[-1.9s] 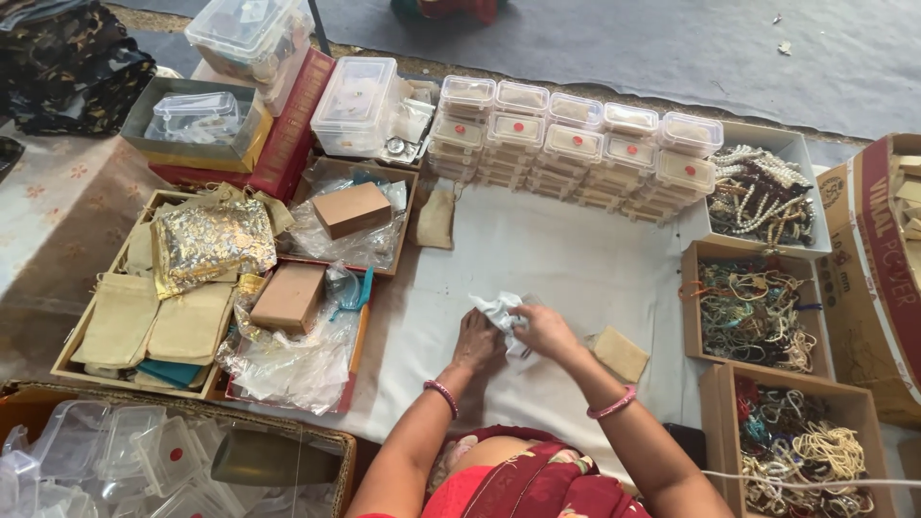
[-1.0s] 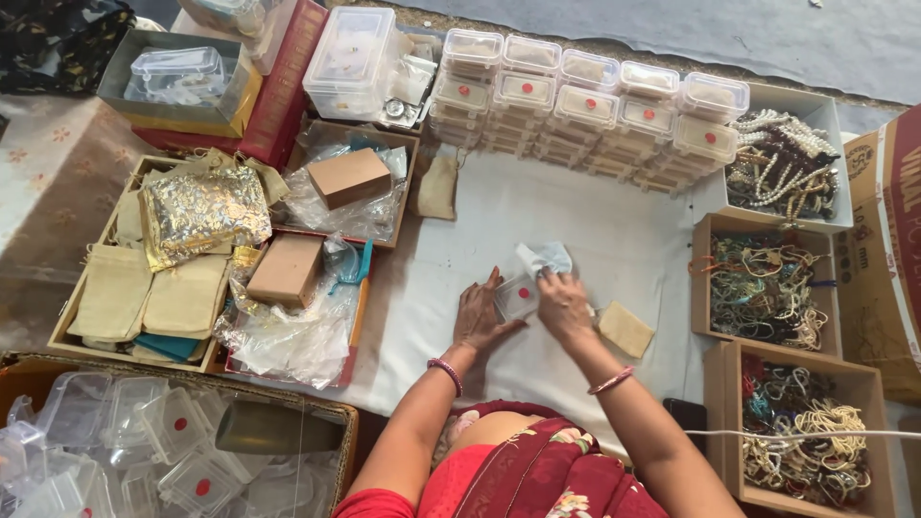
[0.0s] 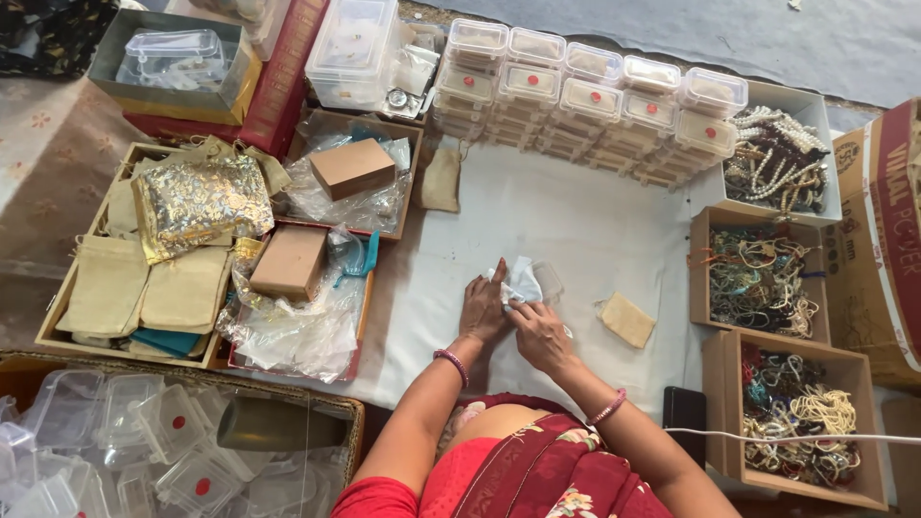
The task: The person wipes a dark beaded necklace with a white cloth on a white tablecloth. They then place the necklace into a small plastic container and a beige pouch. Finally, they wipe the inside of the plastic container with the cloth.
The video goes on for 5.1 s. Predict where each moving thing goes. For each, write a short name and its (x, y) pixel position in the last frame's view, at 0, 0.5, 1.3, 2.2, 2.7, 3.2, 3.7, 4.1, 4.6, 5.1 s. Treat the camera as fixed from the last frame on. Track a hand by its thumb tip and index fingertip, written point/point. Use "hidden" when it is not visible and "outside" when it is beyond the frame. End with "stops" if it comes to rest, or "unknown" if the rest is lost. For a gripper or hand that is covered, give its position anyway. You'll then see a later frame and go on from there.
white cloth: (521, 283) (540, 265) (540, 279) (527, 289) (521, 273) (528, 268) (513, 277) (550, 273) (553, 253) (530, 287)
left hand: (514, 306)/(498, 259) (530, 318)/(499, 260) (527, 317)/(500, 269) (506, 302)/(501, 270) (516, 318)/(504, 277) stops
right hand: (521, 327)/(510, 311) (549, 285)/(539, 275) (539, 296)/(538, 290) (528, 320)/(517, 308) (516, 309)/(514, 280) (536, 291)/(527, 279) (525, 312)/(508, 296) (570, 284)/(558, 280) (540, 281)/(541, 260) (535, 308)/(536, 298)

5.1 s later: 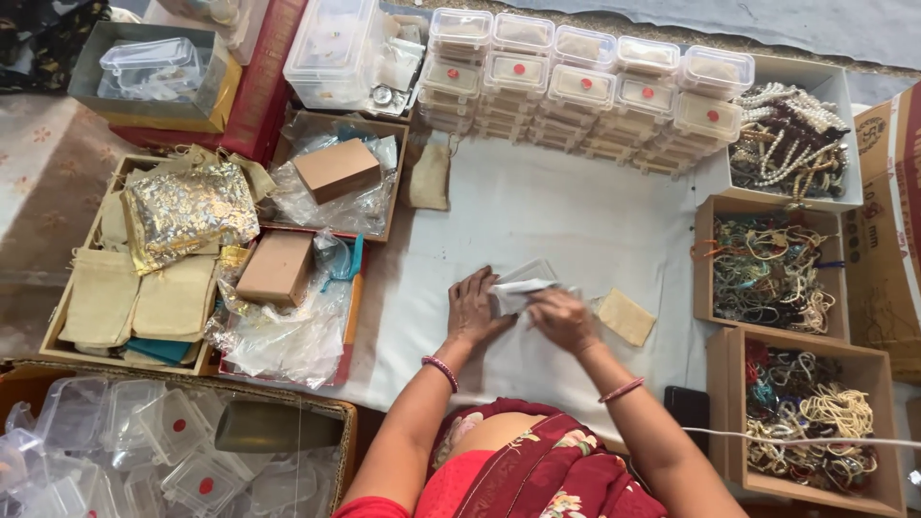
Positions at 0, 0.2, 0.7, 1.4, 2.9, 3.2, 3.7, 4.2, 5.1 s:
white cloth: (521, 291) (539, 273) (533, 251) (523, 257) (524, 256) (521, 262) (533, 254) (529, 268) (539, 253)
left hand: (509, 316)/(495, 274) (516, 318)/(495, 274) (516, 319)/(491, 273) (512, 315)/(492, 273) (514, 316)/(490, 272) (509, 311)/(490, 273) (518, 314)/(492, 271) (518, 314)/(493, 273) (515, 311)/(505, 254)
right hand: (526, 312)/(527, 302) (536, 278)/(540, 278) (518, 282)/(535, 246) (494, 295)/(515, 252) (508, 291)/(521, 250) (491, 302)/(501, 262) (508, 284)/(530, 242) (527, 296)/(523, 268) (545, 269)/(544, 247)

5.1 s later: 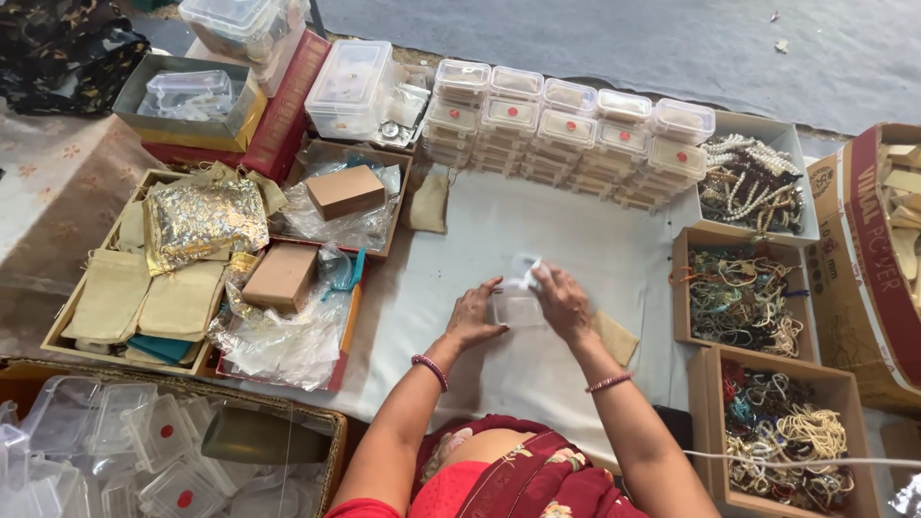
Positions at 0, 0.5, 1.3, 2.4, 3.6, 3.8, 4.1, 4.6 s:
white cloth: (530, 273) (511, 289) (520, 335) (528, 310) (517, 274) (511, 279) (534, 280) (612, 254)
left hand: (507, 330)/(497, 275) (510, 351)/(504, 299) (507, 350)/(492, 286) (515, 346)/(503, 294) (521, 347)/(507, 298) (521, 347)/(504, 299) (522, 348)/(510, 301) (513, 339)/(508, 300)
right hand: (535, 289)/(534, 268) (519, 309)/(508, 290) (515, 354)/(497, 327) (540, 285)/(529, 285) (520, 278)/(515, 275) (509, 297)/(498, 287) (545, 291)/(534, 296) (602, 341)/(616, 309)

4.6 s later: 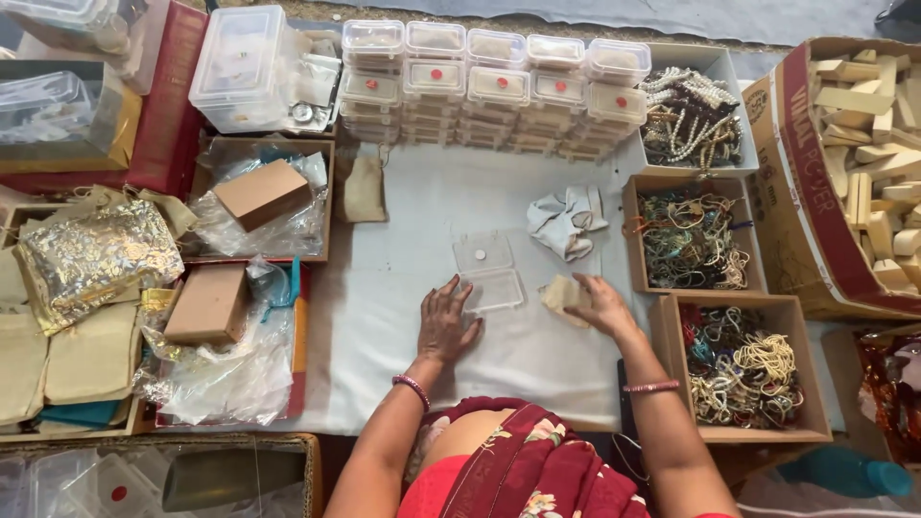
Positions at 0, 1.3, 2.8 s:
small beige pouch: (564, 298) (494, 300) (488, 293)
left hand: (477, 322)/(467, 284) (471, 291)/(474, 284) (483, 315)/(475, 286)
right hand: (565, 307)/(575, 273) (510, 288)/(507, 276) (523, 253)/(537, 233)

